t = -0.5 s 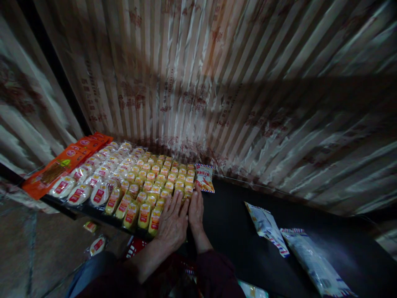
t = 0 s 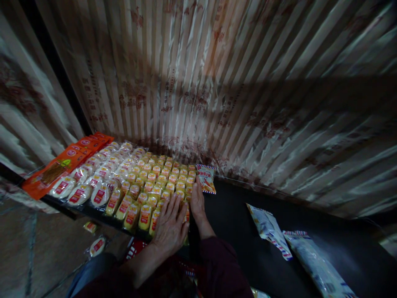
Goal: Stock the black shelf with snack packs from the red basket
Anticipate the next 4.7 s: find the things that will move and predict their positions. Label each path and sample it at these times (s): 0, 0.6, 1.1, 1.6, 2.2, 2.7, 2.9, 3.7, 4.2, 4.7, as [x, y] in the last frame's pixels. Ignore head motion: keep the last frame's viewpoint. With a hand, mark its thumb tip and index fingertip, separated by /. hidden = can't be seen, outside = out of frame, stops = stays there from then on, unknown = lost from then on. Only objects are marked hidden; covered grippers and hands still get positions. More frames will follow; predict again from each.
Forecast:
left hand: [187, 222]/[187, 204] [185, 221]/[186, 204] [186, 221]/[186, 204] [185, 224]/[187, 205] [178, 227]/[180, 207] [177, 229]/[182, 209] [175, 258]/[186, 240] outside outside outside
right hand: [196, 184]/[196, 176] [195, 183]/[194, 176] [195, 180]/[193, 174] [201, 193]/[200, 184] [192, 197]/[193, 189] [198, 203]/[198, 193] [206, 221]/[204, 207] outside outside outside

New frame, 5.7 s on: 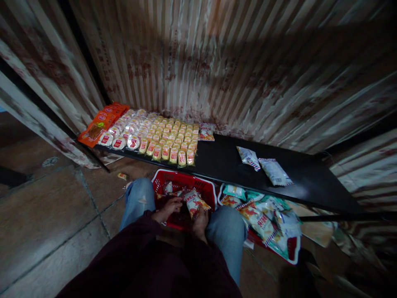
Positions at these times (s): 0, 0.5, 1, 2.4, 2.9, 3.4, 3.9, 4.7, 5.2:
white snack pack with striped edges: [195, 203] [187, 202] [183, 203] [182, 204] [179, 200] [179, 201] [179, 202] [180, 201] [184, 198]
left hand: [182, 205]/[183, 200] [181, 201]/[179, 193] [181, 203]/[178, 190] [180, 196]/[180, 199] [177, 194]/[177, 197] [176, 194]/[176, 196] [176, 192]/[176, 195] [177, 192]/[177, 195] [180, 196]/[180, 195]
right hand: [200, 205]/[198, 205] [189, 206]/[192, 200] [190, 202]/[187, 200] [188, 202]/[187, 199] [186, 202]/[187, 198] [184, 204]/[183, 201] [184, 205]/[184, 200] [187, 205]/[186, 199] [184, 207]/[189, 198]

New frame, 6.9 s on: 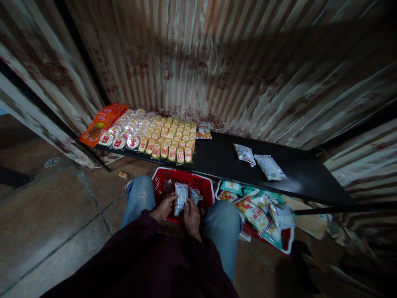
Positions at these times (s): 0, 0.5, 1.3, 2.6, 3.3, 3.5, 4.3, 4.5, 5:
white snack pack with striped edges: [181, 199] [188, 198] [185, 198] [197, 186] [203, 171] [204, 169] [210, 147] [210, 143] [209, 135]
left hand: [179, 197]/[180, 193] [180, 200]/[181, 194] [180, 197]/[179, 193] [194, 187]/[191, 183] [200, 170]/[198, 166] [201, 167]/[198, 164] [208, 162]/[207, 151] [207, 159]/[207, 148] [208, 151]/[207, 140]
right hand: [187, 205]/[186, 198] [185, 205]/[190, 197] [187, 204]/[193, 197] [204, 191]/[203, 188] [208, 174]/[209, 172] [209, 172]/[211, 169] [215, 150]/[216, 150] [214, 146]/[216, 146] [213, 138]/[214, 139]

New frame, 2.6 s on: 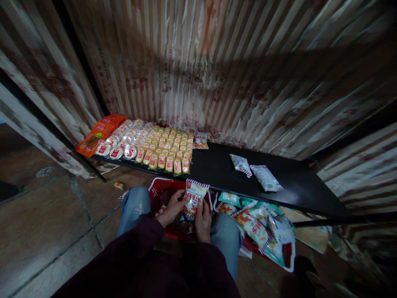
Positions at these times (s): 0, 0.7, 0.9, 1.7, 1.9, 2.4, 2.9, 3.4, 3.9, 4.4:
white snack pack with striped edges: [195, 198] [201, 183] [202, 180] [207, 157] [206, 154] [205, 146] [203, 142] stops
left hand: [191, 199]/[188, 194] [198, 181]/[195, 177] [198, 178]/[196, 175] [205, 173]/[204, 162] [204, 170]/[204, 159] [205, 162]/[204, 151] [204, 159]/[203, 149] stops
right hand: [201, 204]/[201, 200] [205, 186]/[207, 183] [206, 183]/[208, 180] [211, 161]/[213, 161] [211, 156]/[212, 156] [209, 149]/[211, 149] [206, 146]/[209, 146] [206, 145]/[209, 146] [206, 142]/[207, 144] [205, 140]/[206, 143]

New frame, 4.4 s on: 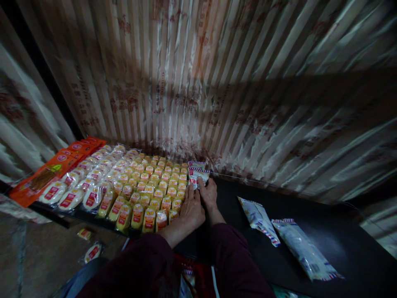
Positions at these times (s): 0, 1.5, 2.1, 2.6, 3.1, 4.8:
white snack pack with striped edges: hidden hidden hidden hidden [159, 294] outside
left hand: [201, 209]/[197, 189] [202, 213]/[200, 192] [202, 247]/[203, 221] [186, 291]/[193, 256] unknown
right hand: [200, 177]/[202, 179] [205, 186]/[212, 181] [204, 216]/[206, 208] [194, 259]/[190, 242] outside outside

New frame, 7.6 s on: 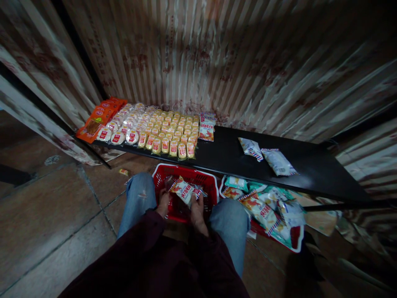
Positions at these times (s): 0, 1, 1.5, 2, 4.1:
left hand: [171, 191]/[170, 188] [175, 191]/[173, 192] [179, 193]/[176, 192] [181, 193]/[179, 190] [180, 197]/[181, 186]
right hand: [194, 193]/[196, 190] [192, 193]/[193, 190] [184, 197]/[185, 193] [186, 197]/[188, 192] unknown

